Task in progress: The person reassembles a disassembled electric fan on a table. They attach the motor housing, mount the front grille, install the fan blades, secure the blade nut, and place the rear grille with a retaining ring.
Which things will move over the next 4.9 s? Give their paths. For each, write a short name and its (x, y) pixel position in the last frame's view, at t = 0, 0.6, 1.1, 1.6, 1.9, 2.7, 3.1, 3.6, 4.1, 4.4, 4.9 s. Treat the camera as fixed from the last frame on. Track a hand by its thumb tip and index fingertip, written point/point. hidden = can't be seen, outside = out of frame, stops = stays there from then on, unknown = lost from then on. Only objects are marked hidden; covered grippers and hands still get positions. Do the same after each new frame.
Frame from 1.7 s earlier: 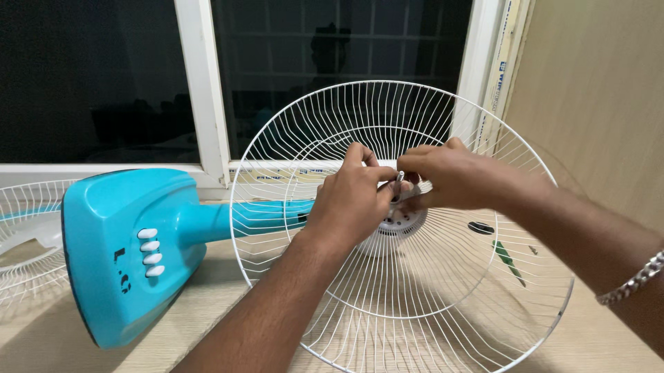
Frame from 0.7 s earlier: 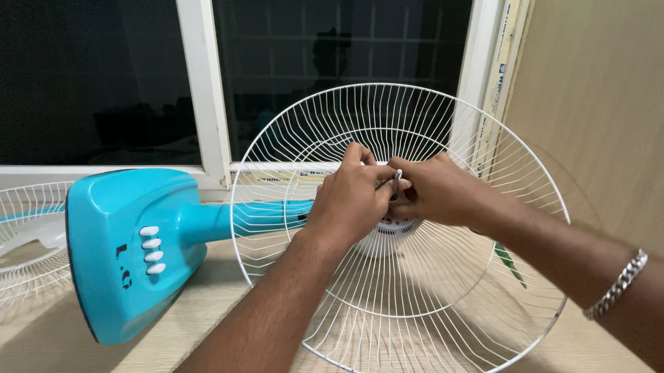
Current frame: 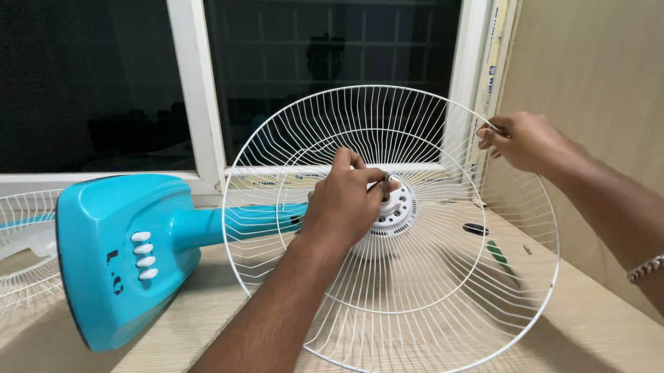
right hand: (481, 135)/(484, 139) (404, 207)/(381, 181) (381, 212)/(377, 180) (390, 221)/(396, 192) (386, 215)/(397, 197) (380, 223)/(382, 187) (388, 221)/(376, 182) (398, 217)/(392, 184) (383, 220)/(373, 184) (407, 211)/(387, 184) (381, 225)/(402, 211)

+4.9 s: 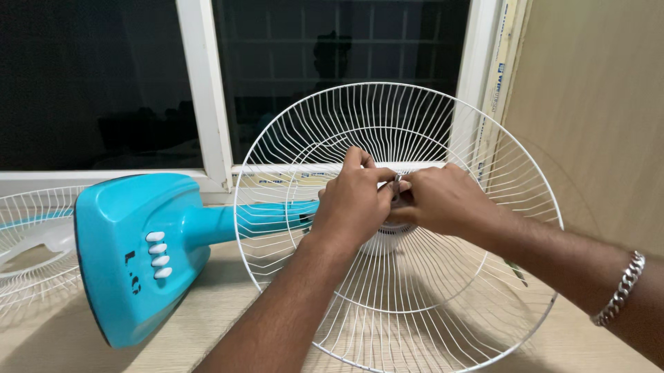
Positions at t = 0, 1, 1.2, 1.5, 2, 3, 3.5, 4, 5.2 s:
left hand: (395, 187)/(392, 182) (399, 186)/(396, 182) (397, 187)/(395, 182) (399, 185)/(396, 179) (399, 182)/(396, 182) (394, 219)/(388, 172) (382, 220)/(390, 191) (380, 210)/(403, 195) (408, 224)/(392, 186)
right hand: (387, 224)/(407, 210) (391, 217)/(407, 201) (388, 205)/(394, 189) (402, 217)/(400, 183) (397, 219)/(407, 192) (402, 208)/(408, 203) (403, 193)/(398, 186) (408, 195)/(402, 183) (401, 179)/(396, 169)

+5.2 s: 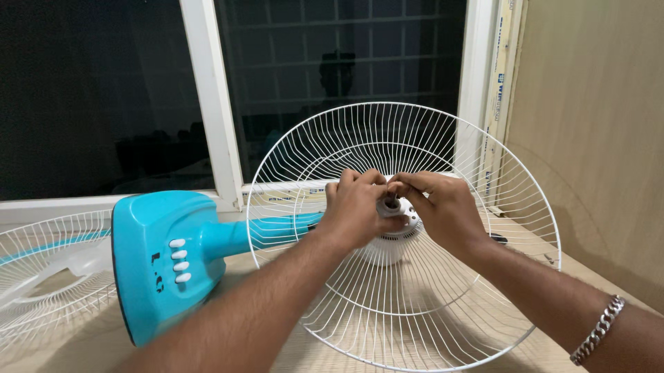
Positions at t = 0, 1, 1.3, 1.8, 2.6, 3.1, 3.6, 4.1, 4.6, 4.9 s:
white plastic lock nut: (390, 205) (386, 205) (386, 207) (383, 208) (395, 214) (394, 215) (399, 216) (400, 219) (400, 216) (401, 209)
left hand: (410, 231)/(393, 195) (395, 234)/(376, 193) (387, 232)/(372, 196) (398, 222)/(390, 193) (398, 198)/(402, 197) (394, 200)/(398, 197) (395, 197)/(398, 196) (401, 199)/(402, 199) stops
right hand: (400, 189)/(395, 179) (399, 190)/(396, 181) (395, 192)/(391, 185) (405, 198)/(401, 191) (384, 234)/(417, 221) (389, 231)/(417, 218) (389, 233)/(412, 220) (384, 229)/(415, 236) (401, 232)/(407, 218) (415, 221)/(404, 201)

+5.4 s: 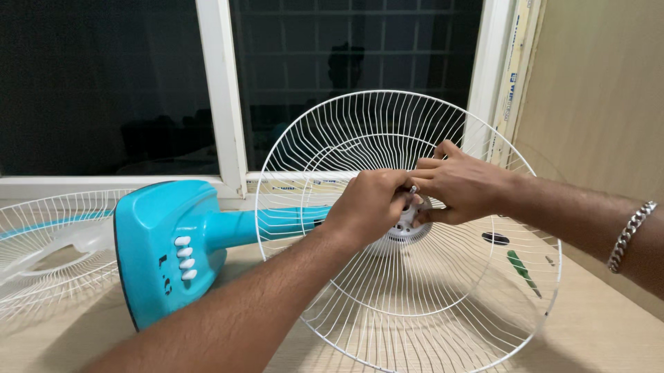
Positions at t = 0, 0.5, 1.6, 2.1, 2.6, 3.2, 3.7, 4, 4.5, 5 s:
turquoise table fan body: (210, 232) (218, 227) (224, 199) (219, 217) (216, 217) stops
white wire fan grille: (406, 222) (406, 224) (396, 219) (390, 220) stops
white plastic lock nut: (411, 205) (411, 208) (387, 208) stops
translucent three-blade fan propeller: (71, 238) (71, 238) (71, 238) (71, 238) (71, 238) (71, 238) (71, 238) (71, 238) (54, 254) outside
left hand: (409, 192)/(411, 190) (414, 195)/(412, 194) (365, 160)/(356, 150) (186, 211)/(149, 192) (171, 258)/(132, 236) (162, 262)/(117, 252) (85, 205)/(61, 201) (19, 292)/(0, 280) (36, 304)/(9, 292) (53, 138)/(17, 136)
right hand: (420, 222)/(416, 199) (420, 228)/(417, 203) (411, 220)/(419, 196) (512, 207)/(514, 217) (512, 202)/(509, 200) (571, 202)/(517, 219) (571, 202)/(528, 221) (559, 204)/(524, 225) (553, 203)/(516, 225) (586, 210)/(567, 221)

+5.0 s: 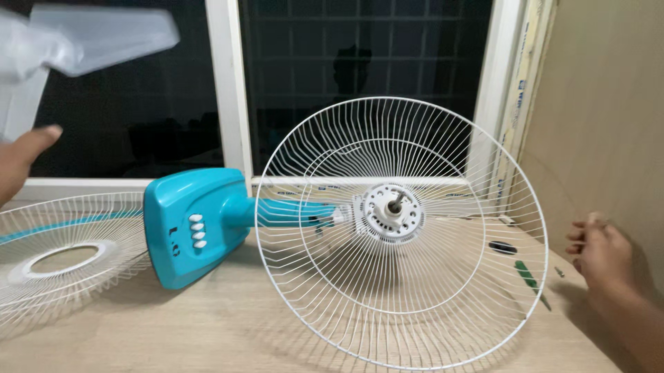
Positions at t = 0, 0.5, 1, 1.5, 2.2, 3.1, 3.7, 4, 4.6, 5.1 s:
translucent three-blade fan propeller: (16, 47) (391, 89) (431, 203) (410, 175) (402, 186) (400, 200) (400, 200) (400, 200) (400, 200) (388, 204)
black round blade nut: (502, 248) (502, 248) hidden hidden hidden hidden (512, 231) (514, 206) (492, 122) (398, 196)
left hand: (78, 136)/(45, 134) (353, 195)/(303, 158) (378, 262)/(344, 222) (403, 181)/(389, 172) (390, 186)/(383, 184) (296, 144)/(273, 133) (285, 166)/(281, 170) (276, 170)/(272, 175) (371, 251)/(349, 159) (395, 250)/(373, 181)
right hand: (593, 217)/(574, 228) (632, 147)/(571, 165) (462, 242)/(466, 199) (458, 192)/(455, 163) (450, 197)/(442, 170) (498, 242)/(498, 230) (495, 238)/(497, 236) (503, 212)/(504, 217) (512, 112)/(482, 113) (392, 219)/(397, 183)

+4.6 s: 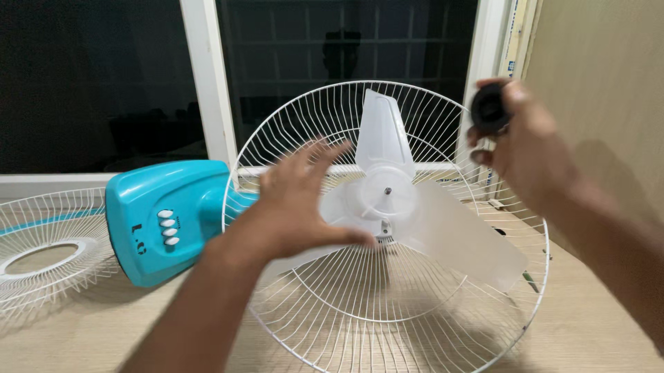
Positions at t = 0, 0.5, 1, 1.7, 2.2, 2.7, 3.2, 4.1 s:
translucent three-blade fan propeller: (387, 194) (382, 196) (388, 191) (399, 186) stops
black round blade nut: (491, 108) (393, 186) (397, 184) stops
left hand: (364, 245)/(341, 148) (390, 244)/(367, 171) (401, 188)/(399, 146) (418, 200)/(396, 172) (410, 202)/(422, 154) (405, 192)/(394, 179) (406, 197)/(419, 171) (400, 195)/(391, 179)
right hand: (512, 96)/(480, 98) (386, 211)/(392, 173) (403, 194)/(399, 166) (444, 185)/(448, 202) (445, 183)/(458, 162) (458, 173)/(458, 186) (428, 145)/(432, 130) (440, 130)/(439, 127)

